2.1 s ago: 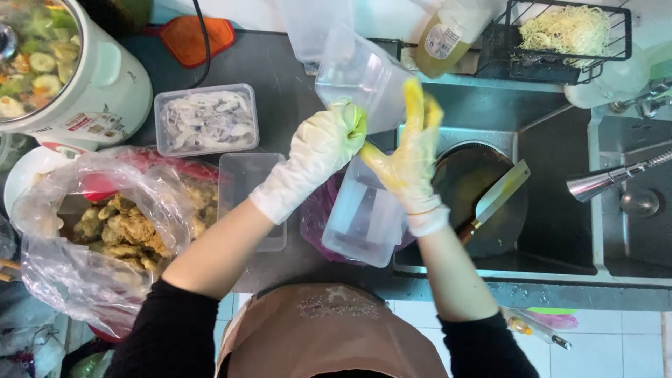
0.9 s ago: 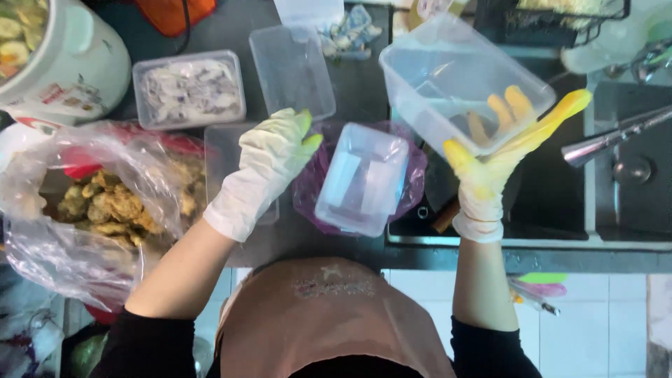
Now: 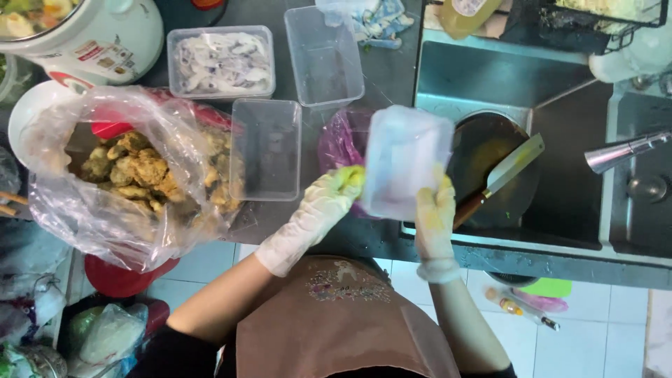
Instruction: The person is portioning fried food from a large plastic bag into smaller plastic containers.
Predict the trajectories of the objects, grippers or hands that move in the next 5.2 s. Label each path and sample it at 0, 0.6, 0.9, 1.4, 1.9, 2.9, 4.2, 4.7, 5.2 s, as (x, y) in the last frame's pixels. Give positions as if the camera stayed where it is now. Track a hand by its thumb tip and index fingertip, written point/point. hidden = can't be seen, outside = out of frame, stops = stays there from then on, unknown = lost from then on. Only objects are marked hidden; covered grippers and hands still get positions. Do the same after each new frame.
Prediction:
small clear plastic container: (266, 149) (266, 149) (266, 149) (266, 149) (256, 152) (445, 170) (548, 194) (527, 170) (519, 161)
deep clear plastic container: (324, 57) (324, 57) (324, 57) (324, 57) (318, 52) outside outside outside outside
stack of clear plastic containers: (407, 163) (393, 50) (377, 74) stops
left hand: (365, 173)/(355, 167) (329, 195)/(329, 182) (301, 223)/(298, 220) (98, 224)/(102, 194) (247, 232)/(245, 216) (488, 228)/(501, 227) (547, 218)/(568, 222) (550, 188)/(552, 196) (512, 194)/(513, 198)
right hand: (415, 181)/(438, 162) (417, 71)/(425, 47) (436, 77)/(434, 83) (276, 176)/(290, 163) (292, 96)/(291, 95) outside outside outside outside

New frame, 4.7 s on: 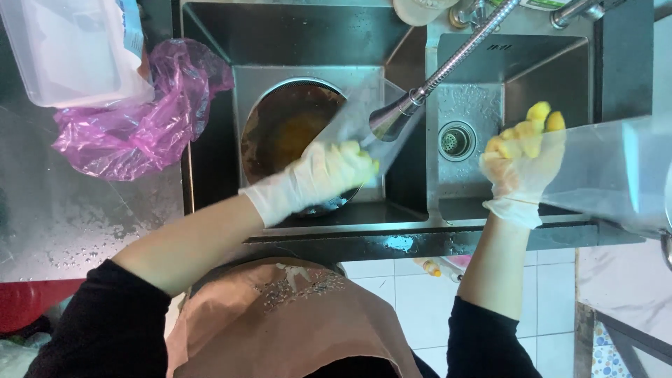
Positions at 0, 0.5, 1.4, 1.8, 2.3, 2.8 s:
small clear plastic container: (364, 131) (366, 121) (390, 154) (396, 159) (376, 127) (371, 154)
deep clear plastic container: (598, 173) (581, 124) (320, 116) (336, 92) (261, 63) (241, 73)
left hand: (352, 152)/(360, 161) (331, 163)/(337, 167) (342, 159)/(347, 167) (304, 158)/(312, 164) (241, 146)/(250, 147) (220, 160)/(228, 156)
right hand: (562, 119)/(546, 112) (609, 233)/(570, 196) (365, 195)/(378, 188) (380, 205)/(394, 202) (368, 175)/(385, 174) (426, 160)/(433, 164)

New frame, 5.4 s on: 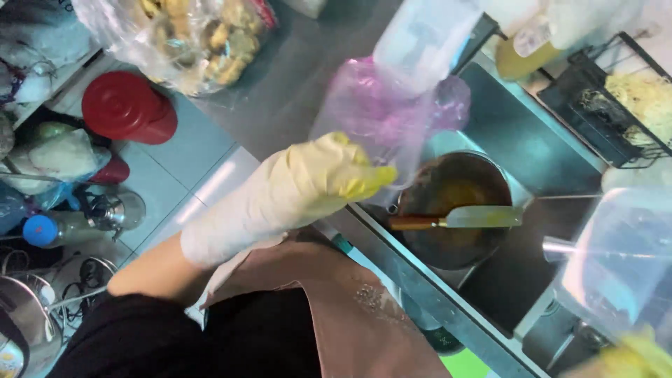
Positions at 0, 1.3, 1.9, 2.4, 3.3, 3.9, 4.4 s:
small clear plastic container: (373, 131) (292, 102) stops
deep clear plastic container: (625, 257) (351, 121) stops
fried food piece: hidden hidden hidden (199, 35) (222, 20) (260, 67) (260, 67)
left hand: (352, 162)/(393, 162) outside (133, 4)/outside outside outside outside outside
right hand: (529, 353)/(563, 349) outside (179, 14)/(182, 1) outside outside (160, 12)/(184, 10) (159, 11)/(174, 5)

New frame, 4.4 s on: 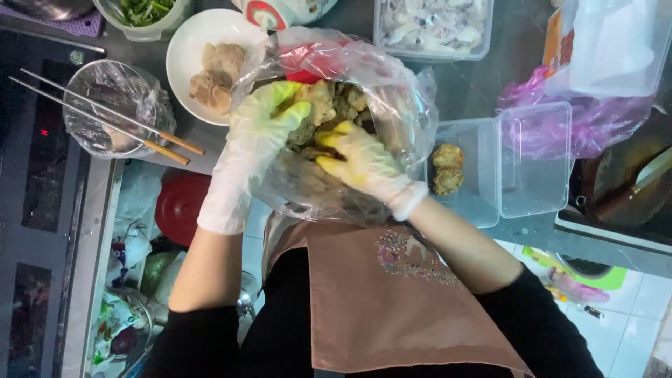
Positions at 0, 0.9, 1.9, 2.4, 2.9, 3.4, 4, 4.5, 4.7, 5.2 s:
handful of fried food: (318, 105) (422, 156) (457, 186) hidden hidden hidden hidden hidden hidden hidden
handful of fried food: hidden hidden (330, 128) (408, 155) (455, 155) (455, 155) (455, 155) hidden hidden hidden
handful of fried food: hidden hidden hidden hidden hidden (360, 164) (556, 146) (465, 151) stops
left hand: (311, 109)/(302, 91) (367, 142)/(365, 116) (294, 129)/(290, 94) (359, 146)/(355, 112) (301, 129)/(297, 122) (340, 169)/(333, 156) (368, 155)/(376, 111) (346, 145)/(342, 123) (347, 149)/(335, 136) (359, 170)/(338, 150)
right hand: (319, 162)/(321, 144) (435, 173)/(446, 159) (333, 157)/(328, 130) (408, 160)/(416, 144) (472, 142)/(480, 126) (381, 157)/(378, 156) (539, 159)/(538, 156) (465, 172)/(473, 153) (454, 173)/(459, 161) (390, 166)/(382, 156)

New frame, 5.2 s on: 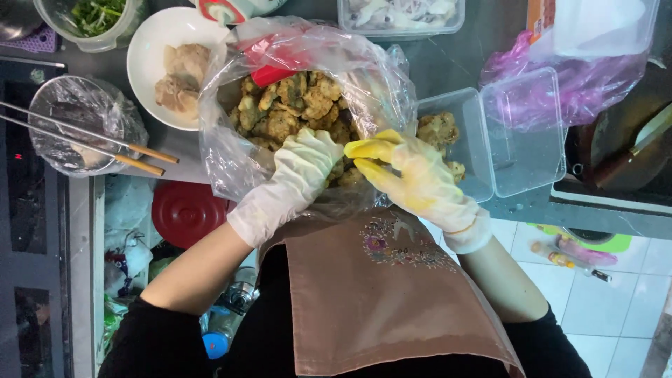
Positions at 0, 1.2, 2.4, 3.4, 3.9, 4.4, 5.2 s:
handful of fried food: hidden (363, 156) (434, 138) (442, 130) (442, 130) hidden hidden
fried food piece: hidden hidden hidden (447, 176) (429, 174) (435, 176) hidden
left hand: (338, 163)/(313, 144) (338, 148)/(321, 117) (331, 164)/(342, 130) (342, 119)/(342, 97) (303, 129)/(275, 113) (286, 132)/(276, 122) (299, 108)/(293, 114)
right hand: (359, 161)/(350, 151) (357, 175)/(357, 151) (440, 137)/(443, 129) (455, 176)/(457, 153) (437, 177)/(435, 156) (428, 149)/(431, 137) (413, 151)/(419, 131)

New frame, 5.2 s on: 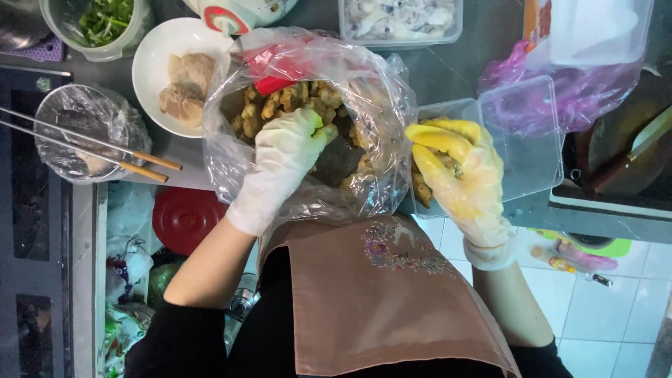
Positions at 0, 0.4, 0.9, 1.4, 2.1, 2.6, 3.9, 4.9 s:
handful of fried food: hidden hidden hidden hidden hidden hidden (491, 159) (438, 180)
left hand: (301, 110)/(295, 116) (337, 99)/(340, 88) (322, 115)/(326, 105) (418, 154)/(413, 94) (313, 126)/(305, 106) (333, 131)/(323, 102) (403, 129)/(401, 29) (314, 139)/(317, 117)
right hand: (413, 152)/(419, 132) (465, 140)/(478, 106) (462, 138)/(460, 125) (437, 167)/(451, 141) (447, 143)/(445, 135) (455, 137)/(452, 130) (486, 173)/(477, 140) (444, 174)/(447, 160)

